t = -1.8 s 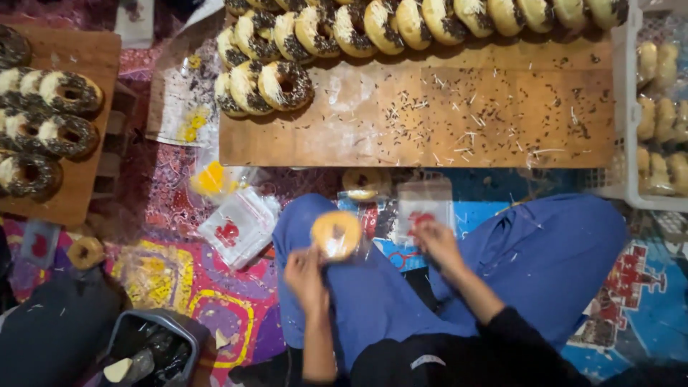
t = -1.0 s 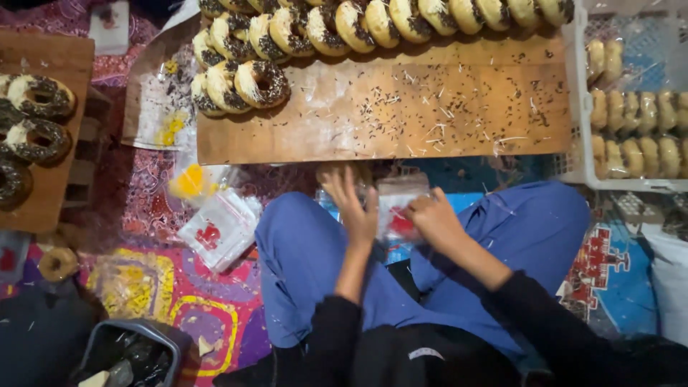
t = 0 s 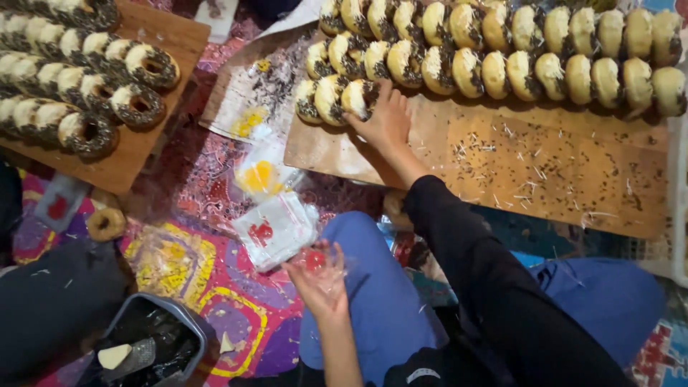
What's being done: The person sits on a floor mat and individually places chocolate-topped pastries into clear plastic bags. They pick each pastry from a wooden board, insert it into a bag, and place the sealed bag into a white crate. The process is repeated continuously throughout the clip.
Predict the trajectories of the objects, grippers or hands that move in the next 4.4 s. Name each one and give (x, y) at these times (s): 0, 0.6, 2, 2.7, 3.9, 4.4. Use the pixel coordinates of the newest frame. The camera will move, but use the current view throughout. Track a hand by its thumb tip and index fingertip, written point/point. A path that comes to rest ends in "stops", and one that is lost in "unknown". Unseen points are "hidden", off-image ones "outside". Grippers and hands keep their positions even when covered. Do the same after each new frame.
chocolate and cheese topped donut: (361, 100) (482, 127) (437, 254) (528, 378) (535, 362) (482, 340)
clear plastic bag with red logo: (318, 264) (321, 257) (431, 248) (532, 377) (536, 357) (482, 335)
left hand: (282, 268)/(296, 254) (289, 256)/(299, 243) (415, 242)/(422, 206) (503, 325)/(498, 314) (511, 312)/(520, 292) (468, 307)/(470, 277)
right hand: (346, 119)/(381, 85) (458, 157)/(527, 111) (459, 294)/(465, 287) (544, 351)/(537, 324) (540, 340)/(550, 320) (532, 295)/(535, 284)

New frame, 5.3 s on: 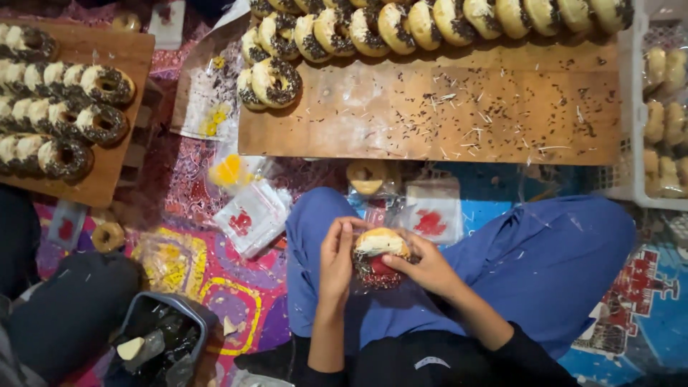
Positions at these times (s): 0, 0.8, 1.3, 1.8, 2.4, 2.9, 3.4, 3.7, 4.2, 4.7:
donut in clear bag: (367, 175) (367, 175) (367, 175) hidden hidden hidden (378, 290) (383, 288) (553, 210) outside
donut in clear bag: hidden hidden hidden hidden hidden hidden (364, 277) (373, 273) (543, 188) outside
chocolate and cheese topped donut: (381, 256) (350, 257) (333, 231) (368, 181) (382, 181) (384, 184) (393, 305) (396, 305) (557, 240) outside
clear plastic bag with red logo: (381, 263) (350, 257) (334, 233) (370, 182) (382, 181) (384, 184) (393, 305) (396, 305) (557, 240) outside
left hand: (346, 224)/(362, 223) (316, 227)/(322, 229) (319, 258)/(319, 258) (355, 179)/(347, 178) (372, 166)/(365, 162) (386, 163)/(360, 160) (379, 306)/(376, 237) (391, 296)/(393, 235) (448, 210)/(450, 180) (420, 175)/(440, 167)
right hand: (385, 258)/(382, 233) (370, 219)/(369, 225) (364, 238)/(366, 238) (383, 180)/(392, 177) (377, 175)/(400, 165) (387, 181)/(402, 170) (401, 331)/(386, 257) (397, 328)/(388, 259) (574, 254)/(573, 189) outside

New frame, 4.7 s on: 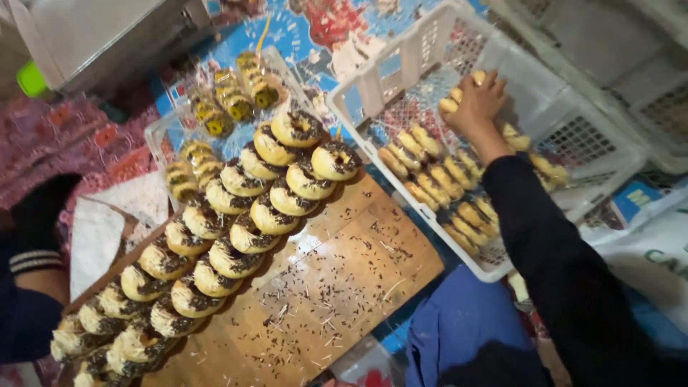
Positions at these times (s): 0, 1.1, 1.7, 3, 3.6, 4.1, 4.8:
clear plastic bag with red logo: hidden (356, 361) outside outside outside outside outside
left hand: outside/(340, 364) outside outside outside outside outside outside
right hand: (440, 111)/(464, 81) (356, 377)/(347, 359) outside outside/(207, 372) outside outside outside

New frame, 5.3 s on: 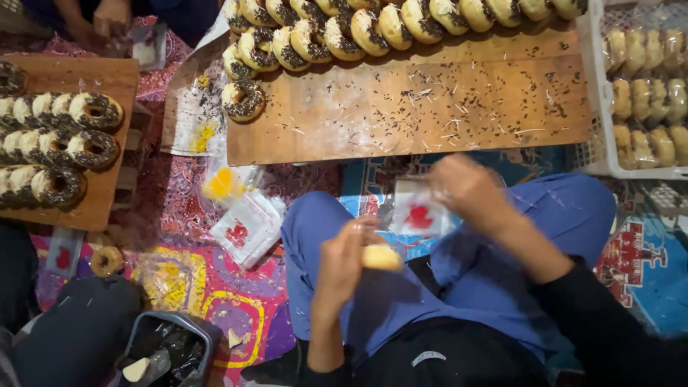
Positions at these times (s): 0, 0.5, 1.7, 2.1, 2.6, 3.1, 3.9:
chocolate and cheese topped donut: (380, 258) (383, 236) (368, 185) (373, 179) stops
chocolate and cheese topped donut: (243, 100) (243, 100) (243, 100) (243, 100) (243, 100) (250, 102) (401, 117)
clear plastic bag with red logo: (377, 252) (383, 240) (368, 186) (373, 180) stops
clear plastic bag with red logo: (420, 211) (420, 211) (415, 215) (422, 206) (293, 201) (263, 276) (311, 236)
left hand: (356, 230)/(369, 225) (353, 242)/(336, 220) (352, 189)/(347, 192) (418, 203)/(414, 201) (276, 205)/(284, 184) (242, 272)/(245, 267) (294, 229)/(300, 221)
right hand: (436, 196)/(443, 186) (375, 245)/(372, 201) (425, 202)/(424, 197) (430, 226)/(432, 220) (319, 242)/(302, 211) (255, 125)/(250, 77) (384, 140)/(429, 91)

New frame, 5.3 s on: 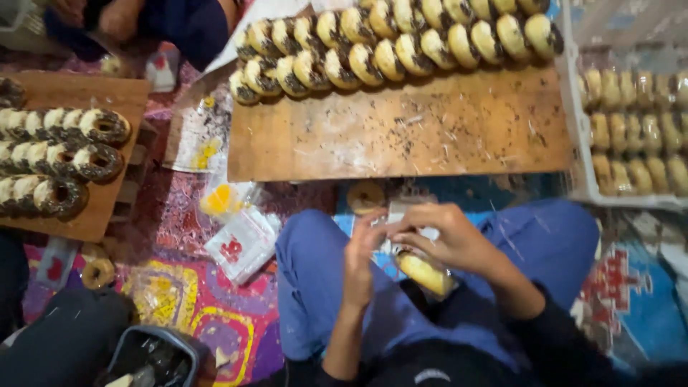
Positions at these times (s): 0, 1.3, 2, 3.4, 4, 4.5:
chocolate and cheese topped donut: (424, 272) (367, 230) (354, 263) (359, 190) stops
chocolate and cheese topped donut: (543, 37) (543, 37) (543, 37) (543, 37) (543, 37) (522, 126)
clear plastic bag with red logo: (419, 263) (365, 228) (355, 261) (360, 191) stops
clear plastic bag with red logo: (419, 231) (419, 231) (419, 231) (442, 225) (351, 185) (320, 238)
left hand: (378, 233)/(377, 211) (342, 248)/(337, 226) (320, 239)/(324, 243) (452, 227)/(456, 215) (343, 170)/(349, 166) (305, 226)/(311, 222)
right hand: (399, 240)/(395, 228) (370, 245)/(375, 213) (364, 218)/(361, 224) (451, 243)/(447, 224) (529, 68)/(553, 48) (551, 135)/(545, 115)

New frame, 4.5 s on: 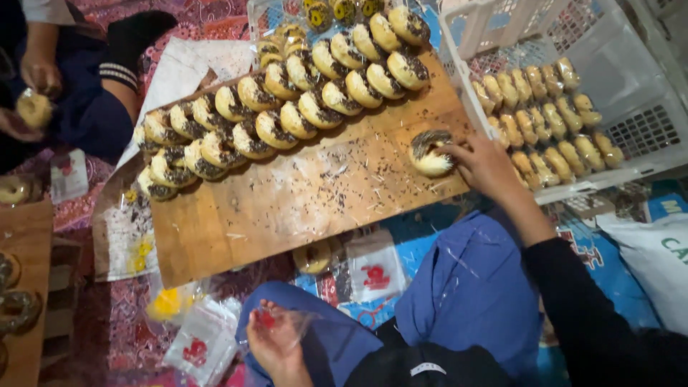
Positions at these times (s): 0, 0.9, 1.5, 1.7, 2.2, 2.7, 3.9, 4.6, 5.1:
chocolate and cheese topped donut: (432, 153) (305, 321) (268, 311) (294, 315) (349, 361) (352, 359) (346, 386) (348, 386) (280, 355)
clear plastic bag with red logo: (273, 320) (278, 313) (251, 317) (284, 316) (338, 360) (344, 355) (341, 385) (343, 383) (276, 360)
left hand: (252, 316)/(257, 309) (260, 323)/(268, 285) (271, 319)/(274, 285) (278, 312)/(266, 294) (320, 341)/(320, 328) (329, 347)/(332, 339) (323, 368)/(333, 364) (309, 376)/(325, 364) outside
right hand: (457, 161)/(445, 145) (308, 344)/(313, 275) (291, 344)/(271, 320) (312, 341)/(297, 346) (322, 323)/(307, 311) (339, 314)/(332, 305) (333, 347)/(322, 337) (339, 319)/(337, 308) (302, 361)/(288, 319)

